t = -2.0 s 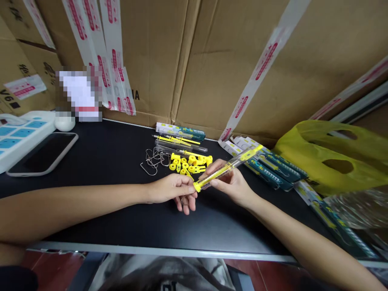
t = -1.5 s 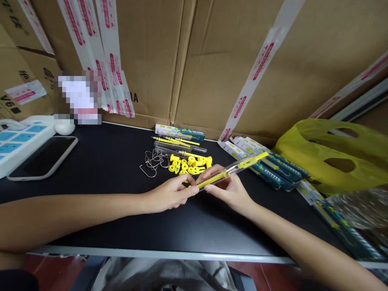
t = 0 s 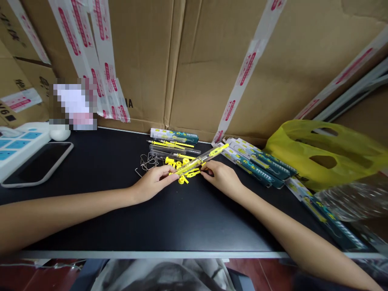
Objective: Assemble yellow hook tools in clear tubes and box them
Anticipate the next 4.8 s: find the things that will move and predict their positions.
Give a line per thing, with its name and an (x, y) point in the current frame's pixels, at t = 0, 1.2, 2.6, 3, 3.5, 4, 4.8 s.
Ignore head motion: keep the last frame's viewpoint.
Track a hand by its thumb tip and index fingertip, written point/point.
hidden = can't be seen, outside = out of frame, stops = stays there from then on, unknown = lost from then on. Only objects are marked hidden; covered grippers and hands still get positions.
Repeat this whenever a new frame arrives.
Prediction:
clear tube with yellow rod and spring: (200, 160) (191, 171) (191, 173) (190, 178) (189, 180) (183, 156) (186, 167)
left hand: (179, 174)/(176, 181) (168, 181)/(164, 184) (169, 182)/(164, 184) (170, 190)/(166, 189) (170, 193)/(165, 191) (167, 178)/(160, 183) (169, 184)/(162, 186)
right hand: (203, 172)/(203, 173) (220, 165)/(224, 162) (217, 172)/(218, 170) (216, 175)/(218, 172) (216, 175)/(212, 166) (194, 165)/(191, 158) (217, 154)/(213, 152)

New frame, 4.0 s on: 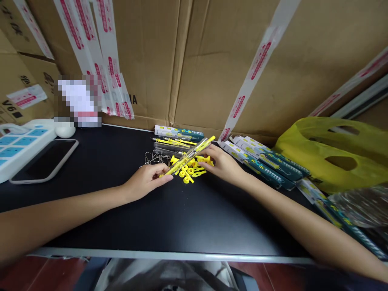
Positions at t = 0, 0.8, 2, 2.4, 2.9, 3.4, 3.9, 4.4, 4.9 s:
clear tube with yellow rod and spring: (190, 155) (193, 167) (198, 179) (196, 180) (196, 182) (195, 183) (194, 182) (201, 175) (200, 177)
yellow tube end cap: hidden (222, 154) (230, 169) (226, 172) (225, 176) (223, 176) (222, 178) (229, 171) (229, 173)
left hand: (173, 178)/(166, 182) (175, 184)/(168, 185) (176, 192)/(170, 189) (176, 193)/(170, 189) (175, 194)/(169, 190) (176, 195)/(170, 190) (176, 194)/(171, 187) (171, 187)/(177, 176) (175, 187)/(177, 176)
right hand: (200, 164)/(197, 157) (226, 154)/(221, 151) (232, 171)/(228, 165) (228, 175)/(226, 169) (225, 182)/(222, 173) (225, 181)/(223, 174) (219, 183)/(216, 175) (224, 176)/(221, 170) (223, 179)/(221, 170)

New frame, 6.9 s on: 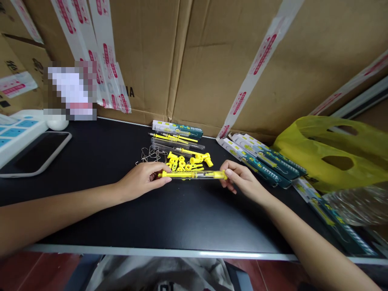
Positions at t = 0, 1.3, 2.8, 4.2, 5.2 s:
clear tube with yellow rod and spring: (194, 175) (193, 172) (193, 171) (187, 157) (190, 164)
yellow tube end cap: (224, 175) (224, 172) (225, 173) (217, 155) (222, 168)
small yellow nut: hidden hidden hidden (203, 177) (227, 168)
left hand: (170, 179)/(169, 177) (169, 177)/(170, 174) (169, 173)/(169, 171) (161, 159)/(163, 161) (162, 163)/(163, 165)
right hand: (223, 170)/(223, 177) (223, 175)/(226, 174) (224, 170)/(221, 174) (203, 178)/(204, 175) (227, 167)/(227, 170)

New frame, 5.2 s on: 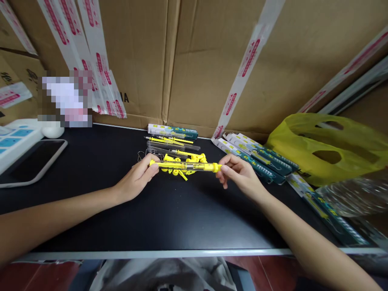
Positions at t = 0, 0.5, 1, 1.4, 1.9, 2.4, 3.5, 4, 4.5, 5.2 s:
left hand: (157, 165)/(159, 168) (159, 166)/(160, 168) (159, 166)/(160, 168) (159, 166)/(160, 168) (159, 166)/(160, 168) (159, 166)/(160, 167) (159, 166)/(161, 168) (159, 167)/(161, 168) (158, 166)/(160, 168) (163, 172)/(163, 168)
right hand: (220, 167)/(221, 169) (218, 166)/(219, 175) (217, 167)/(218, 175) (217, 168)/(217, 173) (216, 169)/(217, 173) (215, 170)/(217, 176) (215, 166)/(217, 180) (215, 169)/(218, 182) (216, 175)/(215, 166) (216, 172)/(216, 169)

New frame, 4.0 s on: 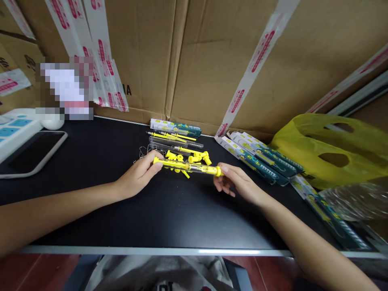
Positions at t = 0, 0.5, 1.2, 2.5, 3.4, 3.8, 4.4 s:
left hand: (162, 164)/(163, 165) (161, 162)/(163, 165) (165, 169)/(165, 165) (167, 173)/(166, 167) (163, 164)/(166, 163) stops
right hand: (219, 168)/(221, 181) (220, 174)/(220, 165) (220, 171)/(220, 168) (219, 170)/(219, 168) (217, 175)/(221, 169) (214, 178)/(218, 171) (214, 176)/(215, 169)

